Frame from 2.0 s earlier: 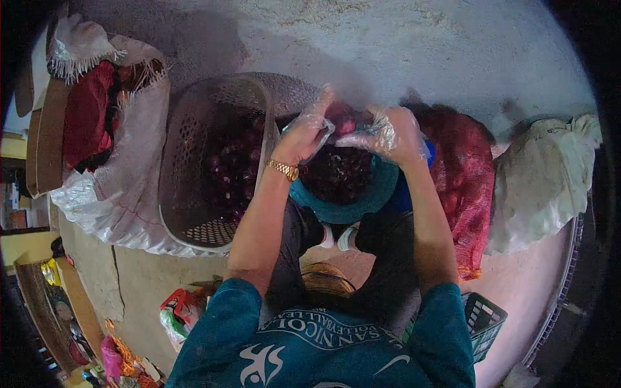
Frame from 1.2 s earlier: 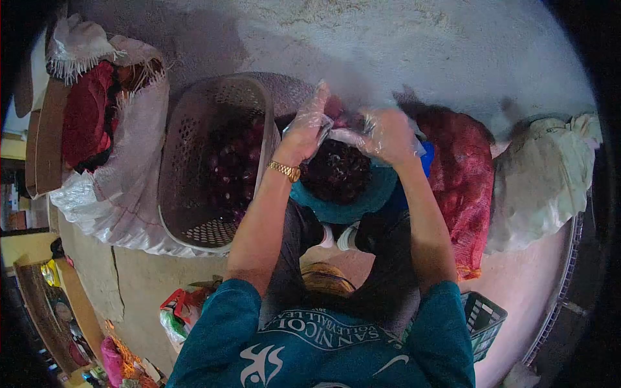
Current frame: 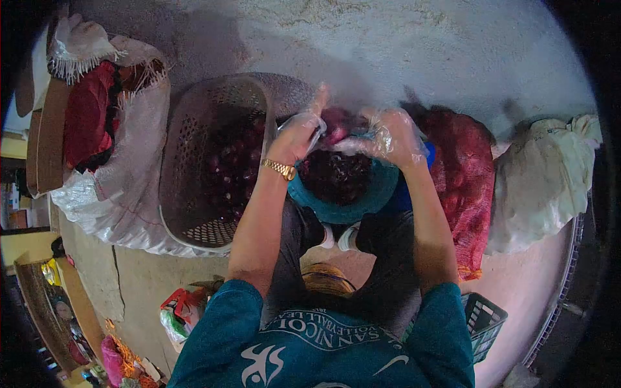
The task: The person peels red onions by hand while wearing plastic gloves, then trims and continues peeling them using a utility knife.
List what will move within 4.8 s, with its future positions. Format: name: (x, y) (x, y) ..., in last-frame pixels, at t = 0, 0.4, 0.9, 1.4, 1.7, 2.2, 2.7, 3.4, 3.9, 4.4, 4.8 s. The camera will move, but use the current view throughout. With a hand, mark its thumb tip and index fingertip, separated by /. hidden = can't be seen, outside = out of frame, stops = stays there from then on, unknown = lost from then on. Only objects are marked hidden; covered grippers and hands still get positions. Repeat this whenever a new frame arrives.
red onion: (336, 124) (337, 118) (338, 121) (337, 119) (335, 115) (330, 112) (335, 111) stops
utility knife: (359, 132) (362, 127) (361, 130) (360, 128) (359, 122) (356, 123) (359, 121) (359, 119) (356, 122) (361, 119) (358, 117)
left hand: (320, 89)/(336, 103) (324, 92)/(335, 101) (326, 97)/(331, 97) (324, 88)/(334, 102) (319, 86)/(336, 97) (317, 86)/(332, 103) (320, 82)/(337, 97) (320, 89)/(327, 92) (320, 85)/(343, 99) stops
right hand: (345, 146)/(366, 121) (347, 138)/(370, 117) (345, 142)/(365, 117) (341, 142)/(364, 113) (344, 134)/(365, 111) (342, 134)/(360, 118) (343, 132)/(366, 108) (343, 130)/(365, 111) (344, 132)/(357, 119) (343, 129)/(365, 109) (342, 128)/(359, 118)

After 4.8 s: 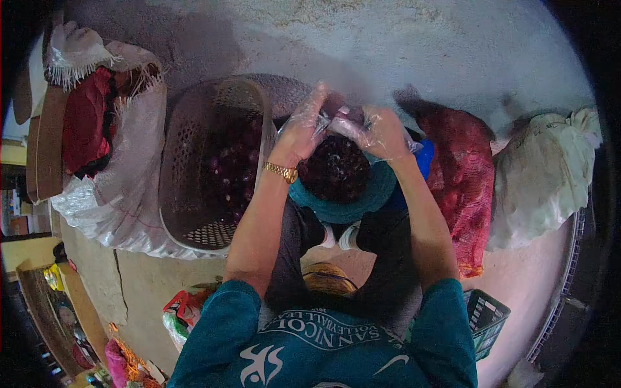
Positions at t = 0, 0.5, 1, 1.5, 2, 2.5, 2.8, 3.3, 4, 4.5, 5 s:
red onion: (334, 108) (327, 109) (309, 102) (327, 117) (333, 122) (332, 117) (324, 111) (334, 114) (325, 110) (336, 118) (333, 124)
utility knife: (355, 116) (351, 121) (355, 133) (356, 122) (355, 131) (353, 125) (355, 123) (355, 121) (347, 131) (361, 125) (358, 131)
left hand: (317, 85)/(340, 97) (312, 87)/(326, 93) (287, 77)/(309, 85) (311, 91)/(324, 105) (322, 88)/(332, 100) (324, 90)/(342, 110) (305, 85)/(325, 96) (319, 89)/(339, 105) (308, 84)/(329, 97) (324, 91)/(339, 97) (322, 92)/(328, 98)
right hand: (338, 128)/(357, 117) (336, 130)/(353, 123) (337, 138)/(359, 133) (340, 137)/(364, 109) (341, 142)/(358, 115) (337, 137)/(356, 131) (341, 138)/(356, 118) (340, 133)/(358, 115) (332, 143)/(352, 131) (345, 136)/(366, 108) (343, 143)/(364, 116)

